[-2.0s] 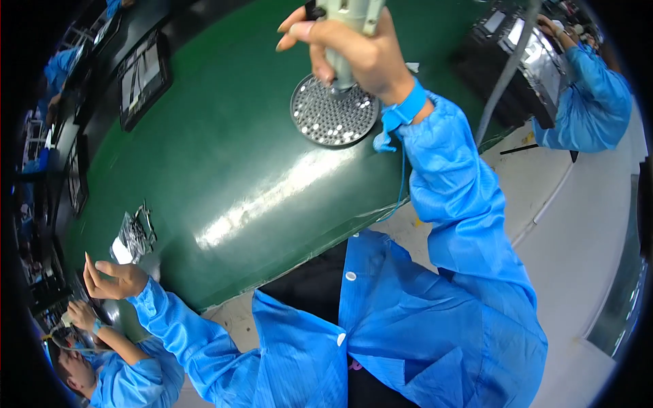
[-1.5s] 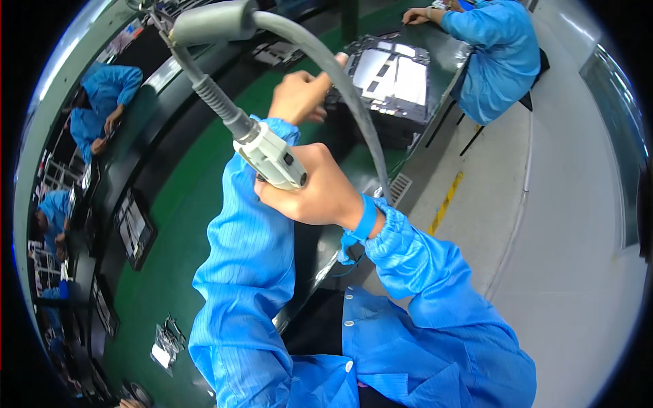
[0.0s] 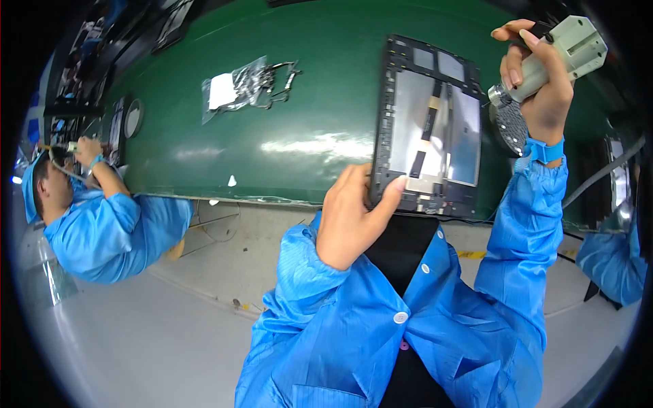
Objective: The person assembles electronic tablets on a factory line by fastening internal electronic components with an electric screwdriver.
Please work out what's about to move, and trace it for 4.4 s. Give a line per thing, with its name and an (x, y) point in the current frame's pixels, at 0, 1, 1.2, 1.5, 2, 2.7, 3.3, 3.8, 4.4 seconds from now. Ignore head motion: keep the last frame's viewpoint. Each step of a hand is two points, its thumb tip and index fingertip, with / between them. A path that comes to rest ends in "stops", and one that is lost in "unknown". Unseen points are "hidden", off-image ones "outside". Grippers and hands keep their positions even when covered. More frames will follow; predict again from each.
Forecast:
electric screwdriver: (551, 61) (521, 26) (499, 15) (498, 17) (494, 26) (401, 32) (381, 64) (378, 70) (377, 62)
open black tablet chassis: (428, 128) (421, 162) stops
small black bracket: hidden (262, 81) (315, 60) (388, 44) (394, 51) hidden hidden hidden hidden
left hand: (393, 186)/(377, 167) (257, 92)/(255, 86) (349, 44)/(340, 34) (379, 45)/(380, 45) (385, 48)/(386, 47) (380, 77)/(382, 77) (376, 74)/(381, 73) (380, 72)/(384, 76) (370, 72)/(375, 72)
right hand: (530, 39)/(504, 24) (487, 9)/outside outside outside outside outside/(368, 1) outside/(365, 8) outside/(356, 9) outside/(346, 10)

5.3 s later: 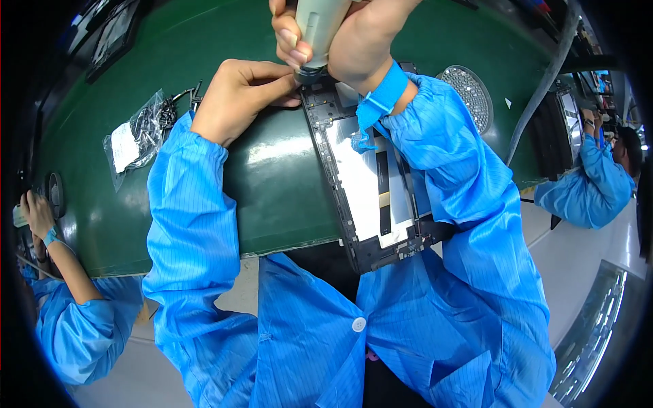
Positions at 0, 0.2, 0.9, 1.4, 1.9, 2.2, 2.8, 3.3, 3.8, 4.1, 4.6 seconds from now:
electric screwdriver: (319, 29) (315, 25) (305, 71) (304, 69) (302, 73) (286, 0) (538, 27) (538, 50) (520, 64) (535, 44) (534, 53)
open black tablet chassis: (373, 173) (373, 173) (373, 173) (373, 173) (373, 173) (373, 173) (341, 63) outside outside stops
open black tablet chassis: hidden hidden hidden hidden hidden hidden outside outside outside outside (374, 142)
left hand: (294, 80)/(298, 86) (293, 83)/(298, 82) (291, 81)/(296, 80) (289, 80)/(294, 82) (288, 84)/(293, 83) (287, 83)/(291, 86) (331, 156)/(319, 104) outside outside outside (277, 152)/(244, 146)
right hand: outside outside outside outside/(238, 18) (235, 3)/(244, 25) (217, 15)/(235, 14) (511, 11)/outside (517, 40)/(512, 24) (503, 53)/(499, 44) (509, 30)/(504, 19) (516, 34)/(501, 18)

